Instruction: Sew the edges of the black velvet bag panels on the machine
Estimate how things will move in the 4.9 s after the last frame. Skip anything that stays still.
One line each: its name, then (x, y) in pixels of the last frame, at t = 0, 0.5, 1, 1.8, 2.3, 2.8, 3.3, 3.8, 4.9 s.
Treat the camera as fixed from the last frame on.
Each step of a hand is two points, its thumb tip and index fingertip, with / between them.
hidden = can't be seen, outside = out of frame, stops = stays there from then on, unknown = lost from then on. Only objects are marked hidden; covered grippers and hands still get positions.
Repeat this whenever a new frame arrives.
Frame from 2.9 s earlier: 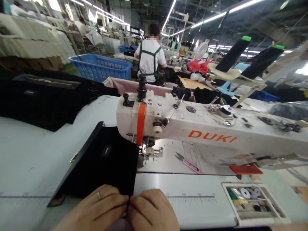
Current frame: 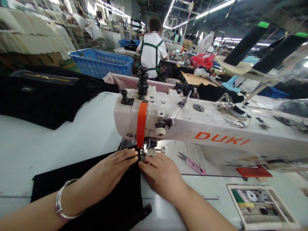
black velvet zippered bag panel: (99, 196) (89, 180) (90, 174) (99, 137) (100, 136) (102, 133) (101, 132) (98, 133) hidden
left hand: (122, 167)/(138, 160) (123, 187)/(139, 174) (126, 199)/(138, 183) (131, 160)/(138, 153) (133, 159)/(136, 159) unknown
right hand: (146, 167)/(138, 165) (141, 192)/(143, 199) (135, 196)/(132, 184) (140, 162)/(140, 157) (146, 158)/(148, 160) (145, 157)/(140, 159) (146, 156)/(142, 156) (143, 158)/(140, 158) (151, 162)/(147, 155)

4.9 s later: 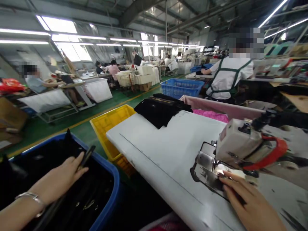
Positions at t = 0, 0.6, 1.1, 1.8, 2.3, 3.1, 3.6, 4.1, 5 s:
black velvet zippered bag panel: (156, 110) (156, 110) (149, 110) (153, 156) (168, 178) (169, 183) (169, 185) (154, 176) (161, 158)
right hand: (226, 190)/(220, 180) (224, 186)/(216, 180) (226, 186)/(215, 180) (190, 206)/(191, 204) (205, 198)/(205, 196) (207, 211)/(214, 206) (208, 209)/(212, 198) (191, 209)/(180, 195) (211, 184)/(206, 182)

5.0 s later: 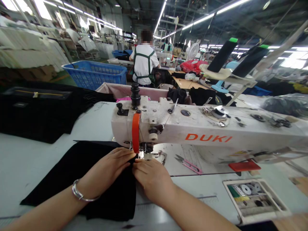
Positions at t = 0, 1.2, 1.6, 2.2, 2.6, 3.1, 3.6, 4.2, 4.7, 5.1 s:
black velvet zippered bag panel: (87, 176) (88, 175) (89, 176) (89, 176) (91, 175) (92, 169) (96, 158) (97, 158) (97, 142) (97, 132)
right hand: (135, 174)/(132, 175) (136, 205)/(126, 208) (133, 219)/(124, 209) (137, 199)/(141, 193) (131, 223)/(130, 226) (132, 210)/(134, 215) (138, 198)/(136, 201) (140, 199)/(137, 201) (139, 181)/(134, 175) (140, 171)/(135, 165)

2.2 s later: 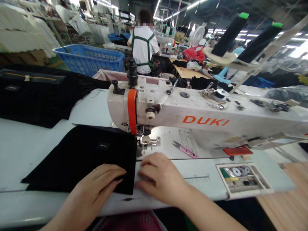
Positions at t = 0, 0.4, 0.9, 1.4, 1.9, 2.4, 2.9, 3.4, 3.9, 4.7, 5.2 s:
black velvet zippered bag panel: (89, 157) (91, 156) (92, 152) (95, 142) (96, 142) (95, 127) (95, 118) (94, 116) (100, 170) (103, 174) (96, 183)
left hand: (120, 183)/(126, 174) (110, 188)/(130, 178) (113, 182)/(134, 175) (122, 170)/(135, 169) (125, 172)/(135, 173) (125, 152)/(135, 153) (128, 137)/(133, 139) (121, 129)/(128, 131) (123, 170)/(133, 163) unknown
right hand: (136, 178)/(140, 173) (130, 197)/(130, 200) (131, 187)/(133, 191) (136, 177)/(135, 179) (138, 178)/(135, 180) (137, 163)/(133, 158) (138, 155)/(134, 150) (149, 148)/(145, 148) (144, 152)/(140, 153) (138, 168)/(133, 172) (117, 220)/(128, 218)

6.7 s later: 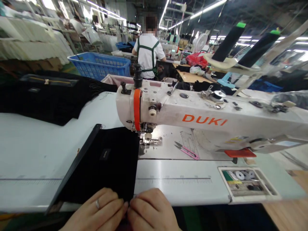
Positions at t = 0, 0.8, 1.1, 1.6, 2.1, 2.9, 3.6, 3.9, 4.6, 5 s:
black velvet zippered bag panel: (101, 167) (109, 138) (111, 130) (111, 121) (109, 119) (88, 163) (98, 173) (94, 167) (100, 145) (101, 132)
right hand: (126, 216)/(123, 212) (138, 172)/(133, 169) (141, 165)/(136, 158) (144, 153)/(139, 147) (151, 146)/(146, 145) (151, 145)/(149, 146) (140, 161)/(138, 156) (143, 185)/(143, 190) (138, 166)/(136, 158) (139, 153)/(138, 145)

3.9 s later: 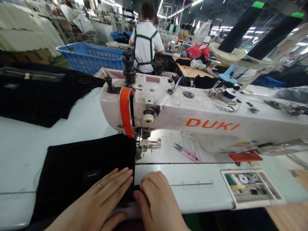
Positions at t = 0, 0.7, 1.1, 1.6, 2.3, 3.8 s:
black velvet zippered bag panel: (84, 176) (92, 150) (92, 135) (100, 123) (94, 129) (95, 126)
left hand: (121, 213)/(133, 184) (125, 170)/(135, 160) (129, 155)/(136, 147) (124, 145)/(129, 145) (129, 148)/(132, 149) (130, 141)/(133, 143)
right hand: (140, 193)/(140, 200) (135, 172)/(133, 163) (136, 157)/(135, 148) (145, 146)/(148, 152) (138, 153)/(136, 154) (141, 146)/(139, 151)

